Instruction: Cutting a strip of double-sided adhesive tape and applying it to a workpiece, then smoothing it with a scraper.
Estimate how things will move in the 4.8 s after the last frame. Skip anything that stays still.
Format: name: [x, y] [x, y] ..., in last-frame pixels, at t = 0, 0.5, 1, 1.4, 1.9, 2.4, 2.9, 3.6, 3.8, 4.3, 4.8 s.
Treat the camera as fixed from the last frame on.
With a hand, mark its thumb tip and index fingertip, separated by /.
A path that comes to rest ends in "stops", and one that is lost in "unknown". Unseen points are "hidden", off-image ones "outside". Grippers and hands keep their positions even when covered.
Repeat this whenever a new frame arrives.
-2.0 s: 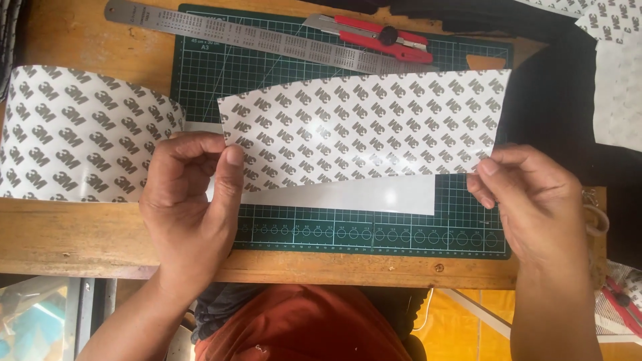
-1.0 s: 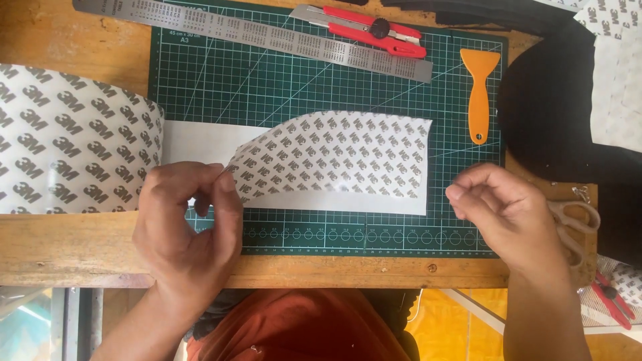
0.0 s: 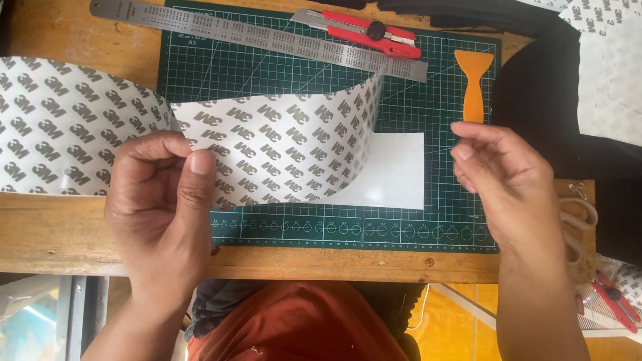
cut strip of 3M-printed tape: [301, 148] [321, 172] [316, 139] [333, 149] [327, 145] [331, 153] [332, 156] [332, 164] [328, 165] stops
left hand: [203, 158]/[193, 157] [178, 159]/[168, 150] [188, 162]/[168, 160] [219, 172]/[198, 168] [210, 167]/[193, 168] [216, 176]/[198, 175] [220, 178]/[202, 177] [217, 188]/[193, 184] [218, 188]/[192, 184] [222, 181]/[201, 180] [225, 182]/[207, 175]
right hand: [457, 153]/[454, 129] [433, 118]/[413, 91] [454, 156]/[451, 133] [445, 165]/[444, 164] [439, 186]/[441, 177] [438, 181]/[437, 180] [442, 179]/[442, 176] [439, 194]/[438, 194] [437, 196]/[434, 196] [429, 190]/[427, 198] [425, 192]/[424, 203]

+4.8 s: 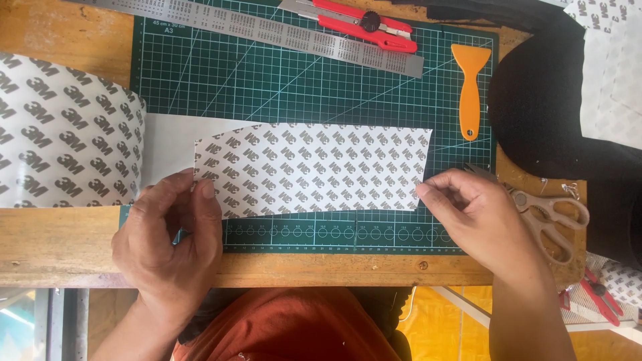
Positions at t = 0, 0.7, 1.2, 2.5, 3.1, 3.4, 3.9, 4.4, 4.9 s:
left hand: [205, 185]/[184, 178] [206, 181]/[188, 174] [208, 175]/[190, 170] [213, 170]/[195, 166] [218, 166]/[204, 165] stops

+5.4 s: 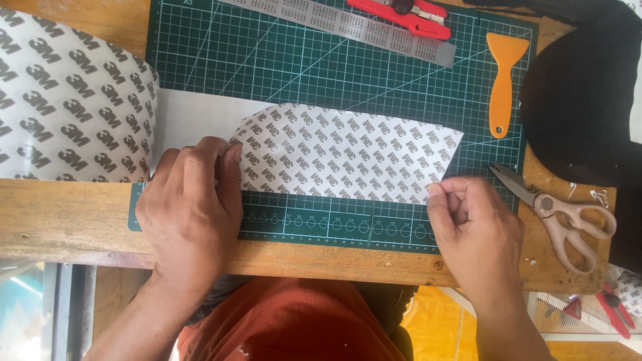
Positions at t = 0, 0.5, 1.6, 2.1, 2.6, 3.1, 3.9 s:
left hand: [234, 149]/[219, 148] [234, 148]/[219, 146] [221, 156]/[217, 142] [219, 155]/[220, 150] [202, 164]/[223, 155] [199, 169]/[220, 152] [195, 169]/[217, 151]

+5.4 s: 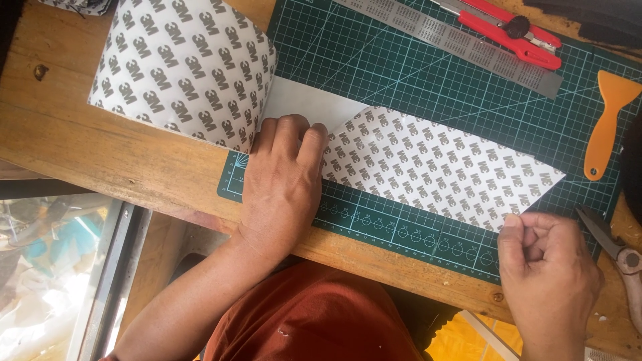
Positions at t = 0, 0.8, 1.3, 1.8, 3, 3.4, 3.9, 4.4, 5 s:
left hand: [293, 150]/[315, 138] [291, 150]/[314, 141] [293, 151]/[314, 143] [296, 142]/[313, 142] [320, 133]/[316, 139] [317, 133]/[315, 138] [297, 150]/[335, 125] [371, 164]/[371, 114] [412, 240]/[413, 155]
right hand: [508, 223]/[526, 225] [510, 224]/[526, 226] [510, 224]/[527, 225] [508, 226]/[526, 228] [513, 223]/[539, 186] [512, 234]/[508, 183] [513, 231]/[509, 182] [515, 230]/[513, 181] [587, 147]/[618, 125]

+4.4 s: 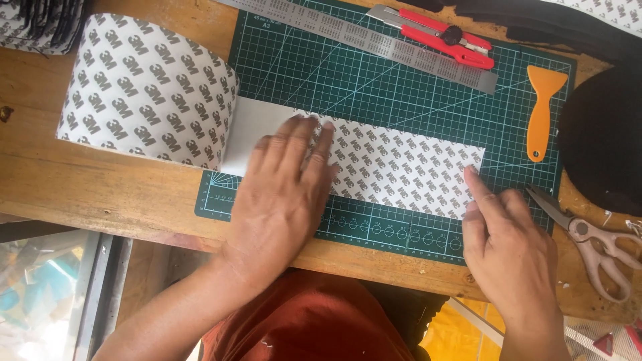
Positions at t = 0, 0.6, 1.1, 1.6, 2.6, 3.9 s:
orange plastic scraper: [542, 109] [542, 103] [525, 120] [523, 124] [461, 166] [331, 146]
left hand: [334, 168]/[328, 123] [381, 234]/[372, 156] [359, 245]/[340, 165] [350, 247]/[337, 165] [357, 240]/[339, 167] [337, 260]/[318, 192]
right hand: [474, 214]/[466, 170] [524, 133]/[547, 112] [525, 143]/[553, 121] [515, 137]/[540, 147] [480, 196]/[459, 162] [342, 178]/[343, 142]

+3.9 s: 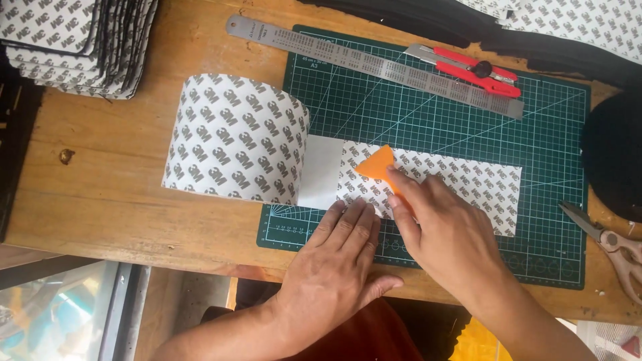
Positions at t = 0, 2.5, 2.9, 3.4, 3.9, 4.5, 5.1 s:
cut strip of 3M-printed tape: [429, 183] [429, 183] [429, 183] [432, 190] [430, 184] [426, 174] [423, 166]
large roll of 3M double-sided tape: [236, 139] [248, 177] [246, 177] [233, 154] stops
orange plastic scraper: [391, 176] [537, 135] stops
scissors with beige handles: [618, 248] [589, 293] [434, 303] [399, 303] [392, 304] [376, 303] [367, 300]
left hand: [407, 284]/[377, 219] [329, 158]/[294, 133] [305, 147]/[308, 130] [370, 157]/[333, 153] [357, 163]/[331, 140] [362, 144]/[338, 137] [343, 123]/[322, 143]
right hand: [395, 204]/[391, 169] [581, 318]/[569, 274] [471, 331]/[406, 304] [424, 334]/[372, 304] [401, 300]/[363, 305] [378, 343]/[362, 293] [378, 310]/[364, 322]

